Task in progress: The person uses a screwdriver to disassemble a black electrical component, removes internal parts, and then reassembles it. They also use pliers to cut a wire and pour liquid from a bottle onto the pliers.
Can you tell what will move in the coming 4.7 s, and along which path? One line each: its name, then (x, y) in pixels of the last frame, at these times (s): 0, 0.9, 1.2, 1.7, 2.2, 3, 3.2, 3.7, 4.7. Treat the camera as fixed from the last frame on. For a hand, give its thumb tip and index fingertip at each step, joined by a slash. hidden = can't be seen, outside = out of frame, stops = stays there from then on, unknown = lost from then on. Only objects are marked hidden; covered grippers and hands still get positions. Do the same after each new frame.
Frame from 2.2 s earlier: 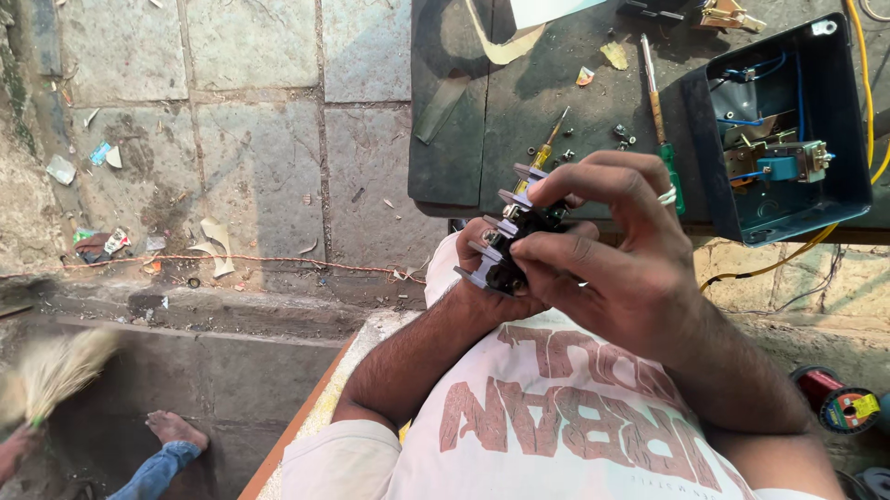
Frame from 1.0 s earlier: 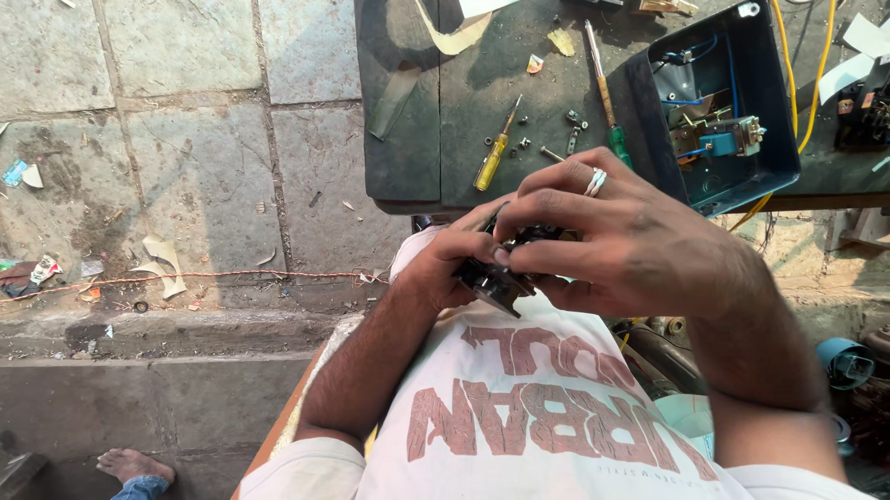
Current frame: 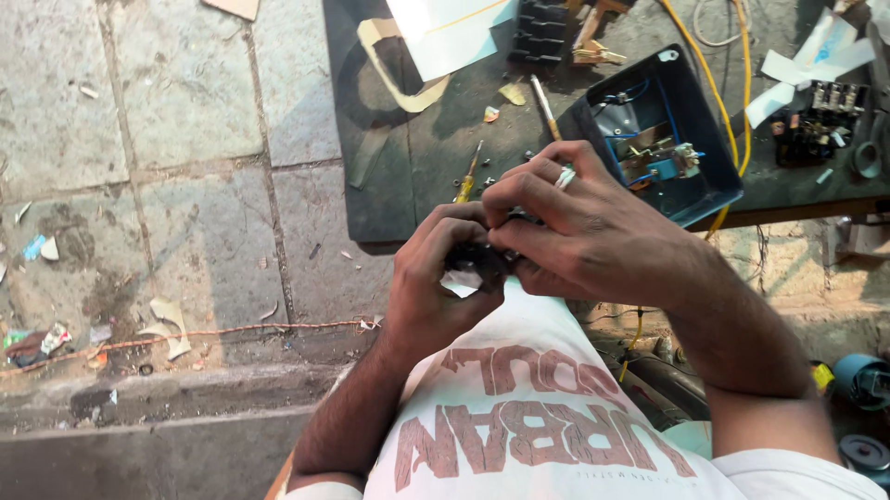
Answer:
black contactor block with terminals: (480, 253) (481, 198) (499, 206) (489, 194) (490, 190) (468, 190) (466, 192) (463, 195) (460, 197)
long green-handled screwdriver: (548, 118) (548, 118) (560, 144) (600, 206) (592, 237) (599, 221) (591, 233) (591, 233) (574, 241)
left hand: (495, 277)/(482, 237) (484, 218)/(465, 192) (493, 215)/(476, 197) (489, 206)/(477, 191) (488, 207)/(476, 189) (488, 208)/(464, 181) (481, 210)/(457, 187) (475, 213)/(455, 192) (474, 214)/(453, 192)
right hand: (518, 281)/(504, 243) (553, 162)/(571, 132) (559, 198)/(578, 160) (631, 247)/(645, 207) (628, 280)/(615, 247) (608, 260)/(641, 239) (596, 274)/(632, 244) (586, 266)/(630, 257) (583, 274)/(611, 247)

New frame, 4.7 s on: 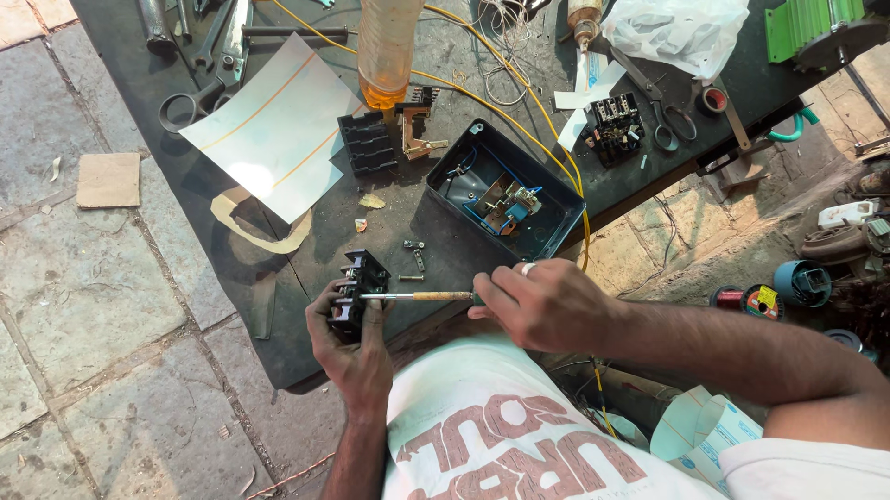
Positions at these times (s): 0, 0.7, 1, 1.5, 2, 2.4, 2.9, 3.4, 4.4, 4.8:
black contactor block with terminals: (357, 294) (418, 271) (416, 271) (422, 273) (418, 280) (295, 296) (344, 303) (370, 297) (393, 300) (395, 303)
long green-handled screwdriver: (448, 296) (489, 285) (483, 285) (482, 287) (504, 284) (444, 228) (422, 221) stops
small metal contact strip: (419, 260) (419, 260) (419, 260) (419, 260) (419, 260) (419, 260) (427, 271) (437, 284) (424, 333) (427, 337)
left hand: (377, 303)/(349, 294) (434, 275)/(404, 268) (431, 270)/(401, 267) (430, 280)/(406, 263) (432, 281)/(402, 268) (319, 306)/(286, 302) (376, 321)/(336, 303) (400, 321)/(377, 318) (415, 335)/(397, 348) (420, 337)/(403, 344)
right hand: (478, 314)/(489, 282) (524, 308)/(515, 272) (516, 313)/(513, 272) (526, 315)/(513, 274) (539, 306)/(540, 281) (468, 254)/(465, 237) (429, 263)/(422, 248) (446, 286)/(455, 273) (444, 329)/(445, 324) (450, 339)/(441, 333)

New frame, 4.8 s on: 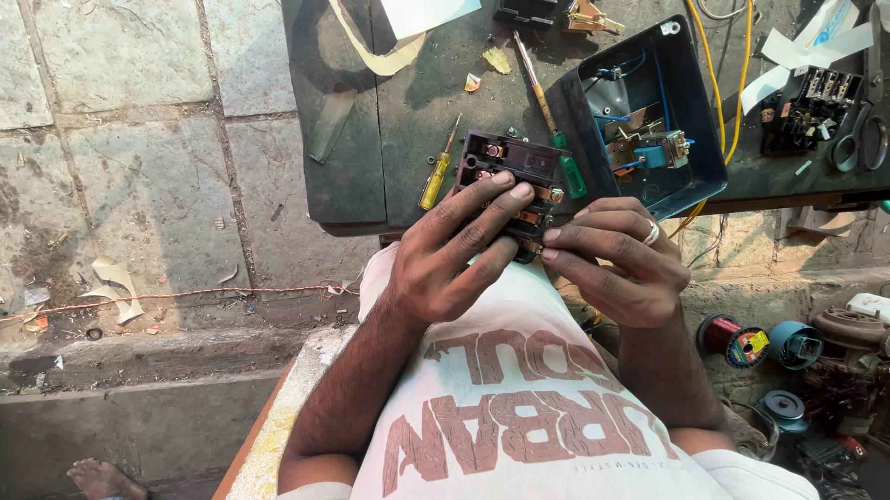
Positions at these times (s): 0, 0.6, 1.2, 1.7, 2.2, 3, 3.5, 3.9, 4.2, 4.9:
black contactor block with terminals: (509, 190) (513, 194) (381, 149) (384, 164) (376, 162) (404, 178) (423, 180) (424, 180) (437, 203) (456, 169)
left hand: (517, 241)/(499, 241) (525, 253)/(509, 255) (411, 212)/(361, 194) (411, 218)/(366, 201) (400, 217)/(356, 202) (375, 210)/(365, 198) (390, 207)/(387, 190) (402, 209)/(395, 197) (417, 231)/(398, 208) (427, 207)/(410, 194)
right hand: (547, 258)/(548, 249) (554, 257)/(552, 249) (532, 164)/(532, 149) (491, 165)/(489, 152) (491, 161)/(493, 145) (499, 46)/(495, 30) (424, 187)/(429, 182) (416, 201)/(412, 189) (430, 223)/(434, 205) (455, 214)/(447, 196)

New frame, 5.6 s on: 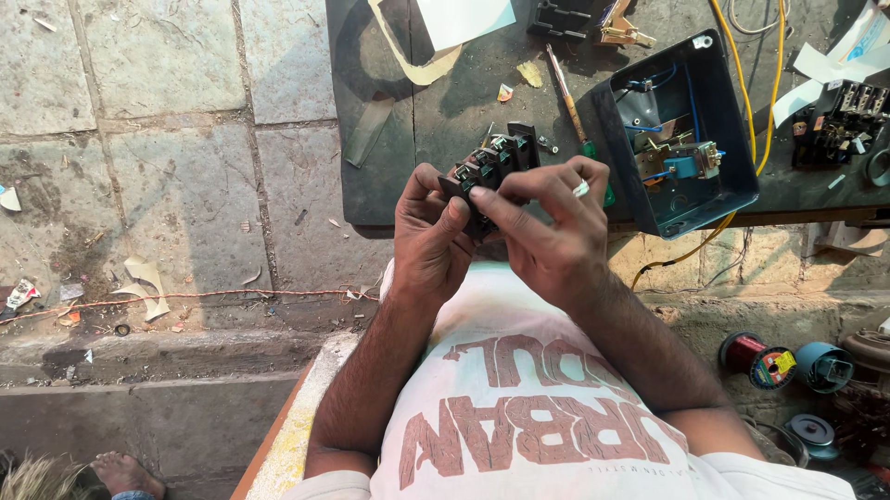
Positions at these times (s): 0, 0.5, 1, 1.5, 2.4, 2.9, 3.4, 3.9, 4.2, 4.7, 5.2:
black contactor block with terminals: (489, 174) (481, 172) (468, 169) (492, 169) (491, 170) (485, 170) (487, 164) (450, 171) (451, 177) (447, 180) (448, 170)
long green-handled screwdriver: (574, 119) (574, 119) (575, 123) (647, 217) (596, 240) (600, 237) (599, 236) (583, 230) (584, 244) (567, 245) (549, 224)
left hand: (454, 203)/(445, 192) (440, 191)/(432, 184) (452, 177)/(428, 169) (457, 176)/(451, 161) (461, 196)/(462, 170) (454, 194)/(455, 172) (456, 200)/(454, 173) (425, 201)/(413, 176) (427, 209)/(414, 181) (426, 210)/(408, 188) (431, 191)/(412, 149)
right hand: (491, 204)/(477, 190) (598, 139)/(607, 120) (585, 182)/(596, 148) (682, 259)/(699, 225) (628, 293)/(647, 249) (631, 282)/(669, 238) (624, 278)/(646, 253) (613, 277)/(649, 245) (607, 285)/(638, 250) (603, 284)/(632, 248) (596, 265)/(601, 227)

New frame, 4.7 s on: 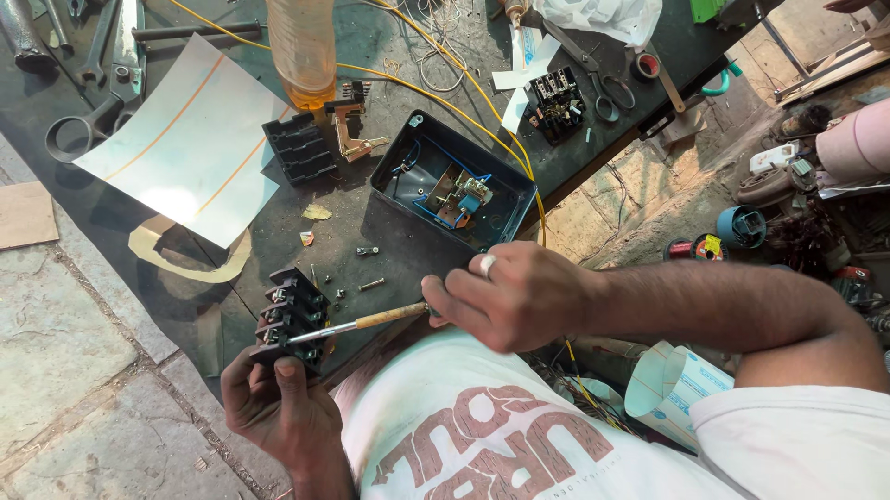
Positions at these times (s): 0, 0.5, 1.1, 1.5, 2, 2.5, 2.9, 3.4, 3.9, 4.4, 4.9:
black contactor block with terminals: (291, 324) (287, 316) (281, 341) (286, 331) (243, 354) (247, 351) (256, 341) (257, 342) (260, 347) (265, 349) hidden
long green-handled screwdriver: (389, 315) (374, 308) (373, 336) (360, 320) (303, 332) (299, 331) (313, 315) (320, 315) (328, 318) (322, 325) (313, 329)
left hand: (283, 360)/(266, 350) (278, 343)/(250, 321) (226, 374)/(248, 343) (248, 350)/(259, 325) (195, 361)/(217, 343) (210, 340)/(211, 324) (219, 319)/(222, 318) (220, 301)/(231, 315) (235, 311)/(248, 315) (232, 314)/(245, 324) (246, 312)/(251, 327)
right hand: (442, 320)/(437, 283) (430, 309)/(406, 284) (432, 328)/(398, 312) (403, 343)/(408, 306) (356, 339)/(337, 308) (351, 339)/(338, 309) (357, 326)/(344, 292) (356, 333)/(345, 298) (360, 329)/(350, 298) (364, 336)/(349, 304) (369, 336)/(357, 310)

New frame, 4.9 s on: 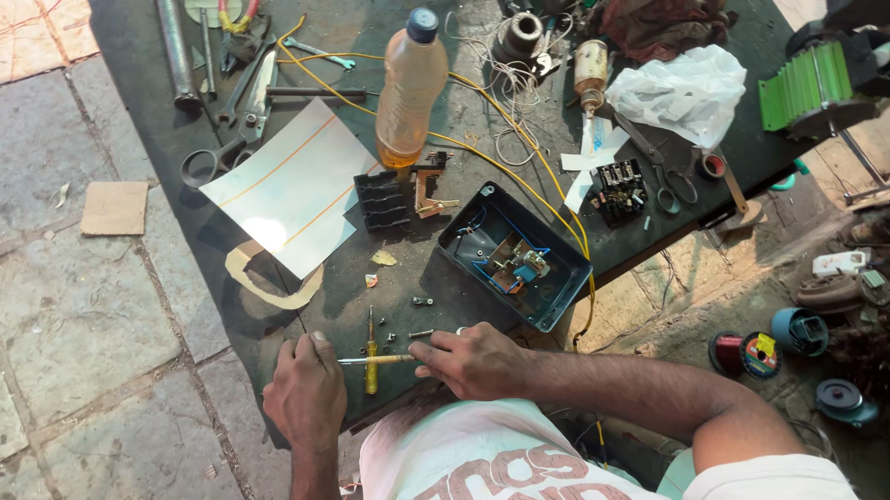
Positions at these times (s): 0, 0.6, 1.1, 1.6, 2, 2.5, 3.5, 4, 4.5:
black contactor block with terminals: hidden hidden hidden (331, 348) (323, 341) (304, 360) (309, 345) stops
long green-handled screwdriver: (394, 358) (384, 355) (378, 352) (456, 289) (451, 274) stops
small yellow screwdriver: (371, 357) (371, 357) (371, 357) (371, 357) (371, 357) (372, 340) (349, 330) stops
dark blue starter box with wiring: (513, 257) (513, 257) (513, 257) (513, 257) (513, 257) (513, 257) (530, 223) (587, 205) (571, 218)
left hand: (317, 335)/(316, 350) (318, 342)/(317, 357) (314, 343)/(312, 354) (353, 352)/(322, 317) (331, 346)/(306, 318) (316, 363)/(289, 342) (323, 351)/(300, 330) stops
right hand: (422, 378)/(415, 351) (421, 380)/(415, 353) (408, 372)/(405, 349) (483, 305)/(481, 281) (485, 316)/(472, 283) (401, 387)/(385, 357) (517, 267)/(538, 246) (604, 228)/(617, 213) (580, 265)/(589, 254)

